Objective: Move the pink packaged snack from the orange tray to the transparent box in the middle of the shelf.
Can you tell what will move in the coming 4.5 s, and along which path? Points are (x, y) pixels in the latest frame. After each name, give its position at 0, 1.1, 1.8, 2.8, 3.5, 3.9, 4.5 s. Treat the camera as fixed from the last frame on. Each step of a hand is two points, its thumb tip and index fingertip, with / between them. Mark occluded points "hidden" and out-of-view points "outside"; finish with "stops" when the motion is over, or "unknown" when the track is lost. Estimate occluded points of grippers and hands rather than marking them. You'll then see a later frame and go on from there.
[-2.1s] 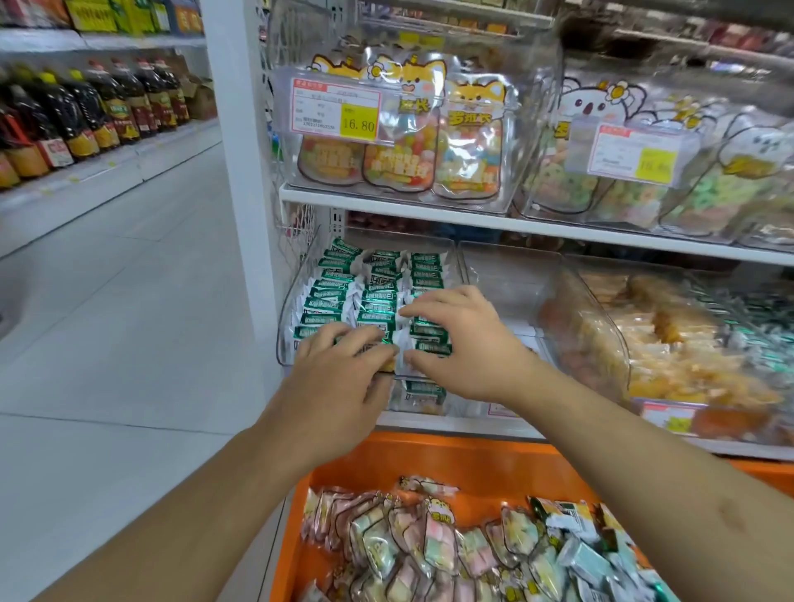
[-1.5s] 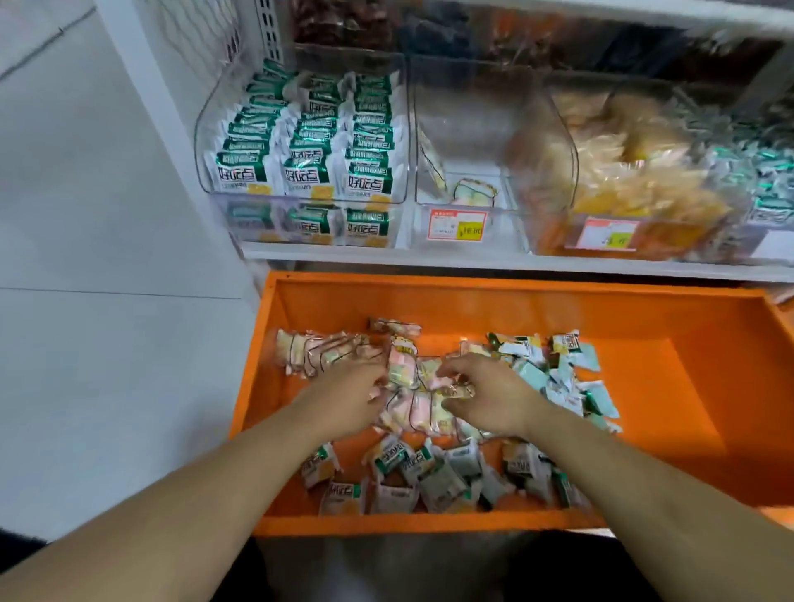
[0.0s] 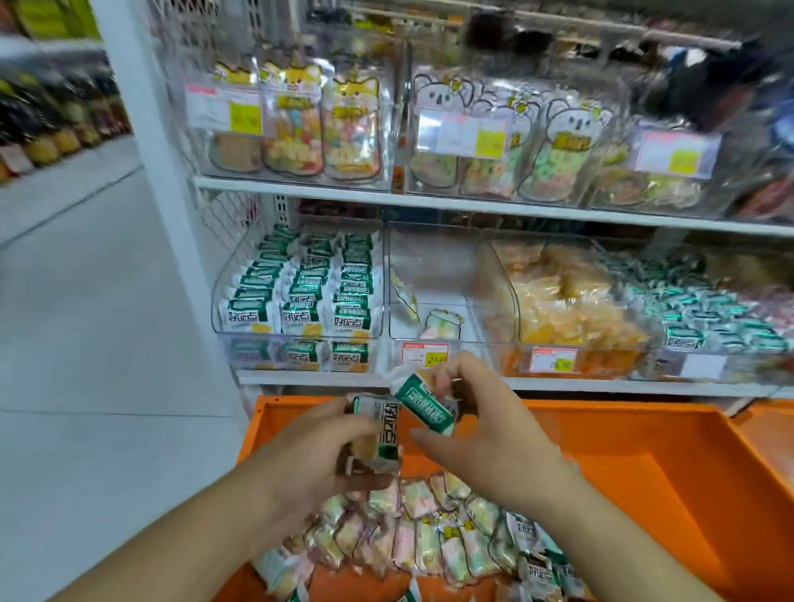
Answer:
green and white biscuit packet: (376, 432) (370, 382) (355, 365) (294, 308) (304, 325) stops
green and white biscuit packet: (423, 402) (426, 379) (385, 368) (325, 287) (353, 316) (353, 320) (349, 323)
left hand: (392, 431)/(393, 419) (365, 369)/(373, 362) (365, 378)/(376, 374) (282, 304)/(280, 277) (282, 306)/(293, 296) (268, 299)/(278, 293) (279, 312)/(286, 295)
right hand: (413, 434)/(442, 403) (433, 385)/(437, 363) (378, 375)/(402, 377) (320, 297)/(324, 277) (349, 321)/(348, 301) (356, 327)/(352, 311) (369, 338)/(352, 309)

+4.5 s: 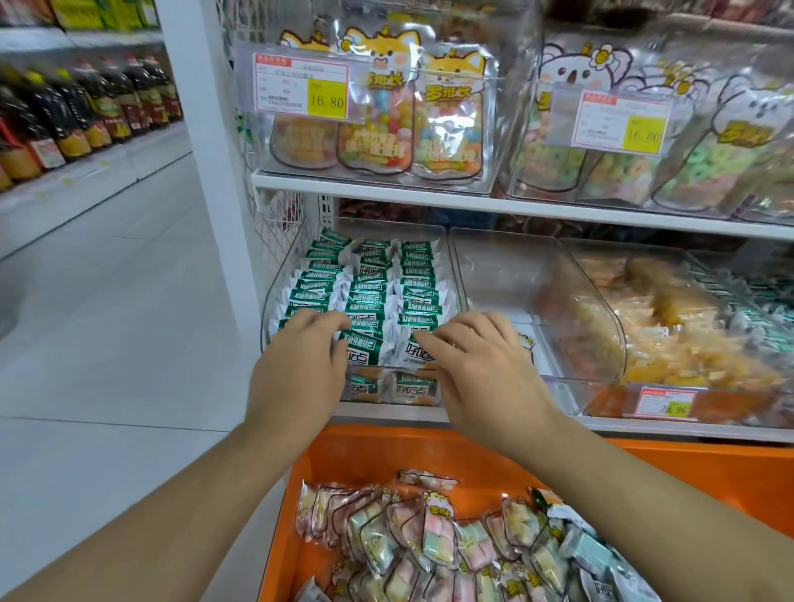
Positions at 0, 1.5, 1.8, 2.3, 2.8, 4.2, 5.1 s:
green and white biscuit packet: hidden outside outside outside outside (503, 544) (306, 378)
green and white biscuit packet: hidden outside outside outside outside (581, 525) (409, 361)
left hand: (342, 338)/(349, 316) (448, 535)/(461, 500) outside outside outside (484, 481)/(494, 485) (319, 392)/(313, 327)
right hand: (448, 372)/(426, 336) (523, 545)/(499, 481) outside/(517, 592) outside outside (599, 533)/(590, 506) (411, 375)/(425, 348)

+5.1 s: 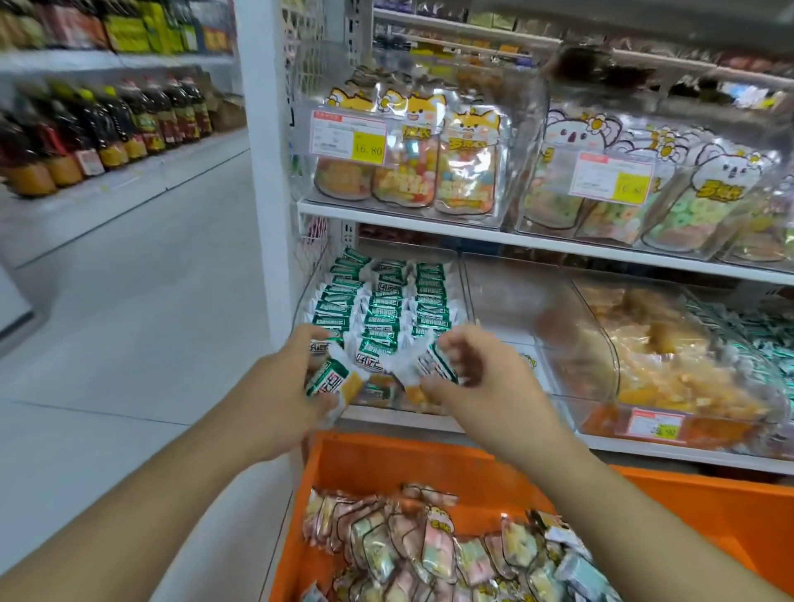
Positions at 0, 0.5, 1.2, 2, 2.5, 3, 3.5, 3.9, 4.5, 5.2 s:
green and white biscuit packet: (335, 377) (296, 359) (327, 340) (328, 348) hidden hidden hidden hidden (317, 352) (317, 352)
green and white biscuit packet: (424, 367) (359, 334) (371, 345) (368, 354) (370, 354) (371, 352) (375, 353) (377, 356) (376, 360) (375, 364)
left hand: (343, 392)/(341, 334) (295, 368)/(294, 341) (316, 340)/(331, 306) (314, 353)/(328, 325) (360, 355)/(372, 324) (352, 344)/(362, 326) (359, 343)/(365, 323) (361, 352)/(368, 339) (398, 391)/(401, 329) (369, 402)/(368, 324)
right hand: (424, 381)/(438, 358) (360, 345)/(372, 322) (384, 350)/(372, 327) (374, 357)/(362, 326) (389, 349)/(380, 326) (406, 344)/(404, 355) (405, 329)/(400, 337) (406, 321)/(395, 327) (431, 397)/(425, 347) (419, 407)/(422, 336)

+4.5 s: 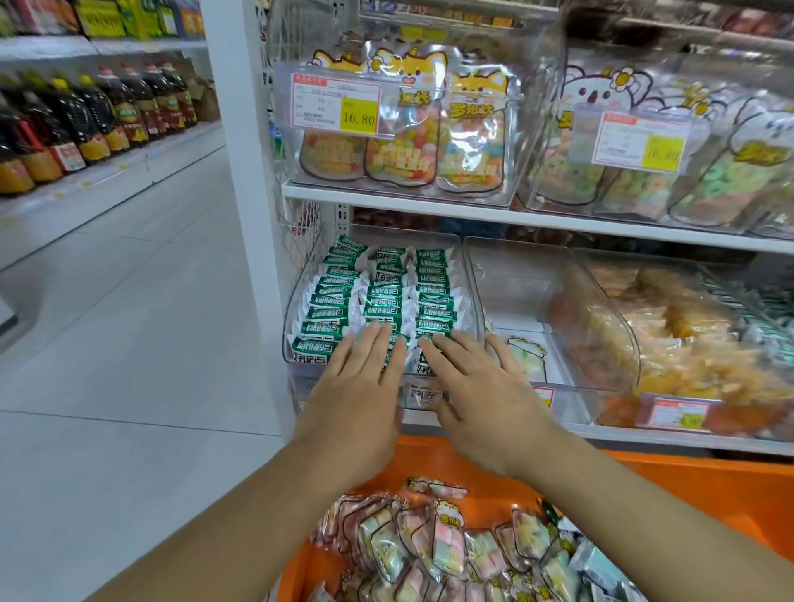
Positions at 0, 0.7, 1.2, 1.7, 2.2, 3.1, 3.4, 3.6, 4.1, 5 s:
green and white biscuit packet: hidden hidden hidden hidden outside outside outside outside outside (568, 515)
green and white biscuit packet: hidden hidden hidden hidden hidden hidden hidden hidden (641, 582) (574, 521)
left hand: (403, 391)/(403, 322) (372, 403)/(367, 319) (365, 405)/(364, 320) (447, 454)/(444, 368) outside/(443, 563) outside outside outside (492, 600)/outside (532, 532)/(515, 487)
right hand: (439, 395)/(430, 340) (426, 407)/(426, 329) (417, 417)/(416, 330) (483, 470)/(483, 377) outside/(515, 581) outside/(550, 563) outside/(600, 569) outside/(637, 571) outside (590, 517)/(594, 483)

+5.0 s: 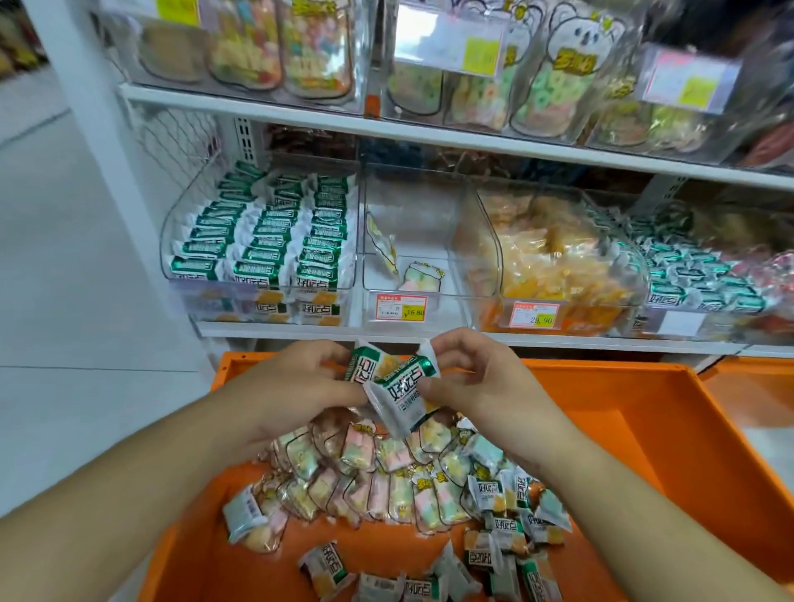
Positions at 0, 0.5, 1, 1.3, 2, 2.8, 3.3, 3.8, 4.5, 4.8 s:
green and white biscuit packet: (368, 367) (392, 406) (396, 448) (393, 451) (333, 366) (332, 305) (336, 311) (333, 304) (323, 281) (242, 213)
green and white biscuit packet: (406, 389) (411, 416) (414, 464) (412, 466) (358, 378) (360, 323) (362, 330) (355, 315) (332, 300) (257, 233)
green and white biscuit packet: (484, 452) (484, 452) (475, 443) (471, 462) (427, 375) (403, 333) (391, 315) (377, 321) (337, 324) (257, 250)
left hand: (372, 400)/(369, 371) (413, 419)/(394, 400) (422, 462)/(402, 441) (421, 462)/(397, 443) (360, 373)/(344, 353) (362, 313)/(345, 286) (349, 329)/(367, 307) (380, 347)/(355, 298) (324, 326)/(328, 293) (260, 252)/(240, 225)
right hand: (418, 383)/(426, 359) (469, 400)/(465, 384) (467, 455)/(484, 438) (465, 470)/(470, 454) (452, 383)/(461, 376) (402, 310)/(419, 324) (393, 305)/(397, 308) (388, 305)/(386, 322) (343, 342)/(352, 273) (246, 271)/(269, 216)

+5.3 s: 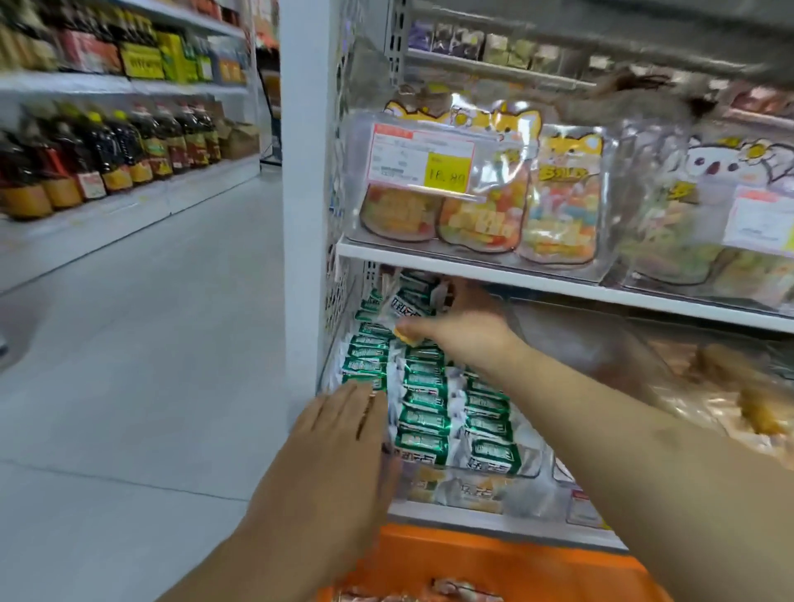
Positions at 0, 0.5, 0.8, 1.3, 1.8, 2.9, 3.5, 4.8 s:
green and white biscuit packet: (416, 285) (381, 278) (381, 274) (378, 272) (377, 272) (406, 300) hidden hidden
green and white biscuit packet: (411, 299) (380, 291) (381, 285) (378, 284) (376, 286) (398, 310) hidden hidden
green and white biscuit packet: (403, 317) (376, 306) (379, 301) (376, 299) (375, 302) (390, 325) hidden hidden
left hand: (399, 440)/(387, 387) (390, 461)/(371, 406) (392, 461)/(372, 405) (389, 464)/(370, 408) (387, 466)/(370, 418) outside outside outside
right hand: (391, 320)/(435, 286) (369, 311)/(389, 283) (369, 306)/(388, 279) (365, 306)/(386, 274) (370, 306)/(385, 266) outside outside outside

